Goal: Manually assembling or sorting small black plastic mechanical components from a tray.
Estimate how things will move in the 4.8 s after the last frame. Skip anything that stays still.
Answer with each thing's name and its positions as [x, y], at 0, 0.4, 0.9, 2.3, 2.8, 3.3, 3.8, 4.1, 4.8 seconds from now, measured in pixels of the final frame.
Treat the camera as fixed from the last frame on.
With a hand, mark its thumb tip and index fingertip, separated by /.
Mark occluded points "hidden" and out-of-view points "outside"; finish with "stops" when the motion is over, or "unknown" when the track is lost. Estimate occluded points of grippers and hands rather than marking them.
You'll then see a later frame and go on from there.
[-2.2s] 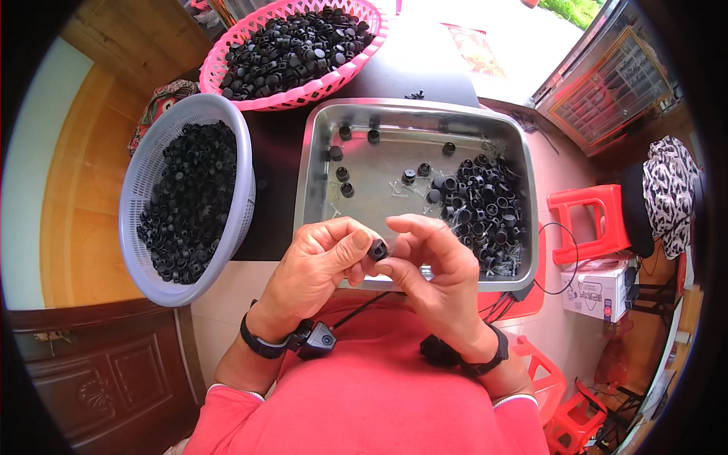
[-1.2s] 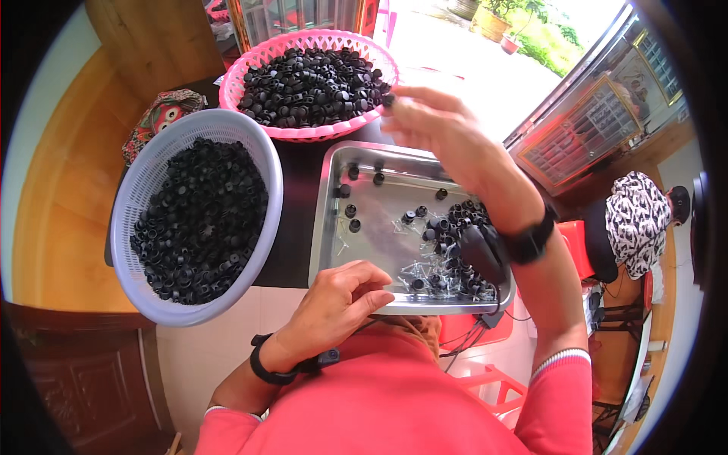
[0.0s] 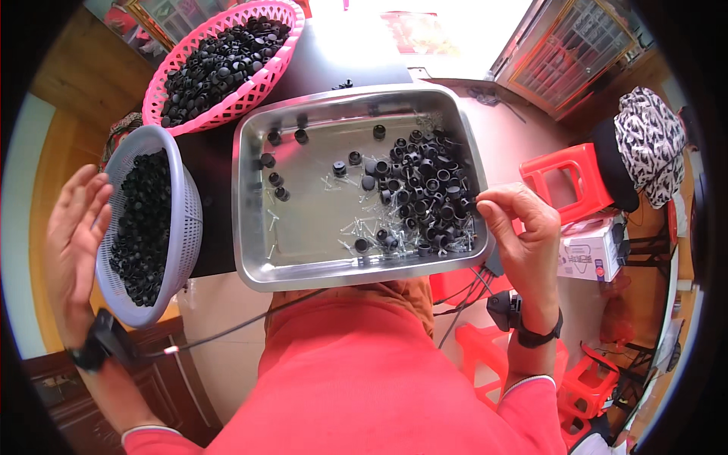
handful of black plastic parts: hidden hidden hidden hidden [156, 236] [144, 202] [349, 160] [352, 164] [334, 142]
left hand: [65, 200]/[78, 176] [171, 211]/[178, 200] [156, 191]/[175, 202] [184, 218]/[181, 196] [160, 222]/[159, 213] [131, 166]/[134, 164] [380, 137]/[373, 137] [378, 144]/[365, 140] [367, 267]/[374, 254]
right hand: [482, 204]/[484, 198] [500, 229]/[504, 222] [504, 242]/[509, 234] [446, 138]/[438, 131] [427, 135]/[428, 136] [427, 143]/[424, 135] [458, 212]/[460, 204] [436, 267]/[442, 262] [379, 267]/[382, 256]

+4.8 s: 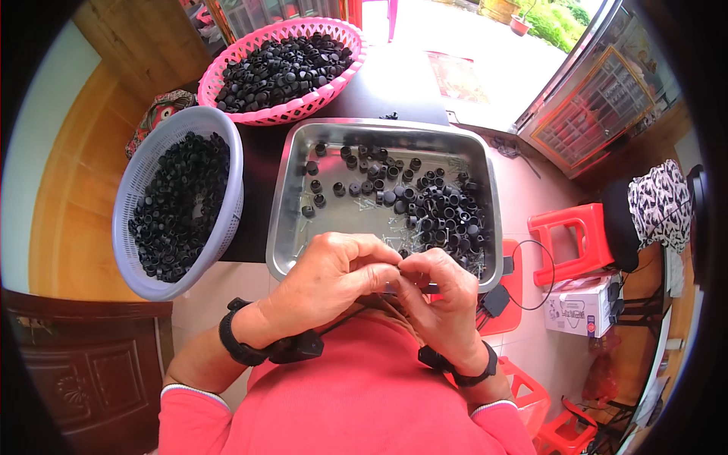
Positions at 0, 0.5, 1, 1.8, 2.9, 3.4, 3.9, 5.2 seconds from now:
small black plastic insert: hidden [328, 253] [311, 249] [352, 246] [339, 224] [339, 219] [365, 233] [373, 236]
thin metal pin: hidden hidden hidden [360, 245] [346, 219] [342, 215] [367, 228] [369, 232]
round black plastic cap: hidden hidden hidden hidden [382, 200] [337, 242] hidden [357, 236]
left hand: [392, 274]/[398, 266] [326, 259]/[327, 247] [309, 258]/[317, 242] [344, 249]/[355, 239] [331, 223]/[344, 222] [327, 216]/[342, 214] [354, 232]/[362, 221] [349, 234]/[363, 224]
right hand: [400, 278]/[406, 267] [405, 248]/[407, 244] [405, 250]/[406, 249] [374, 259]/[367, 249] [392, 210]/[383, 198] [366, 243]/[354, 221] [369, 244]/[368, 228] [379, 248]/[378, 231]

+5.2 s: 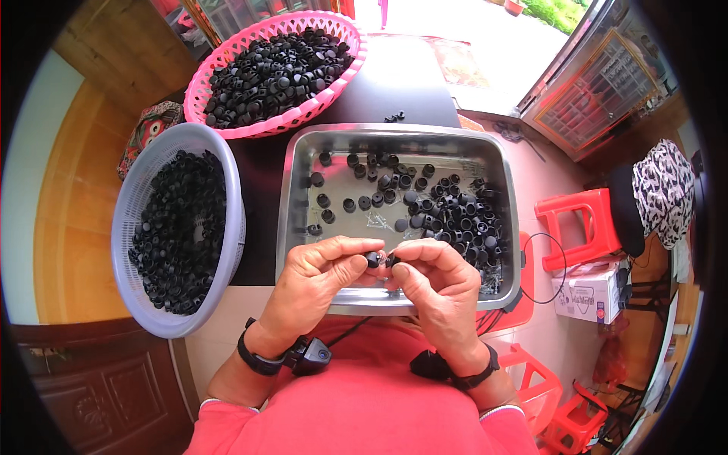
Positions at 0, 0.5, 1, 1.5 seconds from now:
small black plastic insert: [391, 260] [376, 265] [371, 262] [367, 262]
thin metal pin: [387, 257] [373, 268] hidden hidden
round black plastic cap: [373, 259] [365, 257] [353, 251] [357, 255]
left hand: [365, 258]/[379, 246] [349, 251]/[360, 244] [337, 248]/[353, 236] [344, 255]/[354, 240]
right hand: [397, 273]/[396, 255] [381, 273]/[382, 259] [377, 270]/[377, 254] [371, 270]/[370, 253]

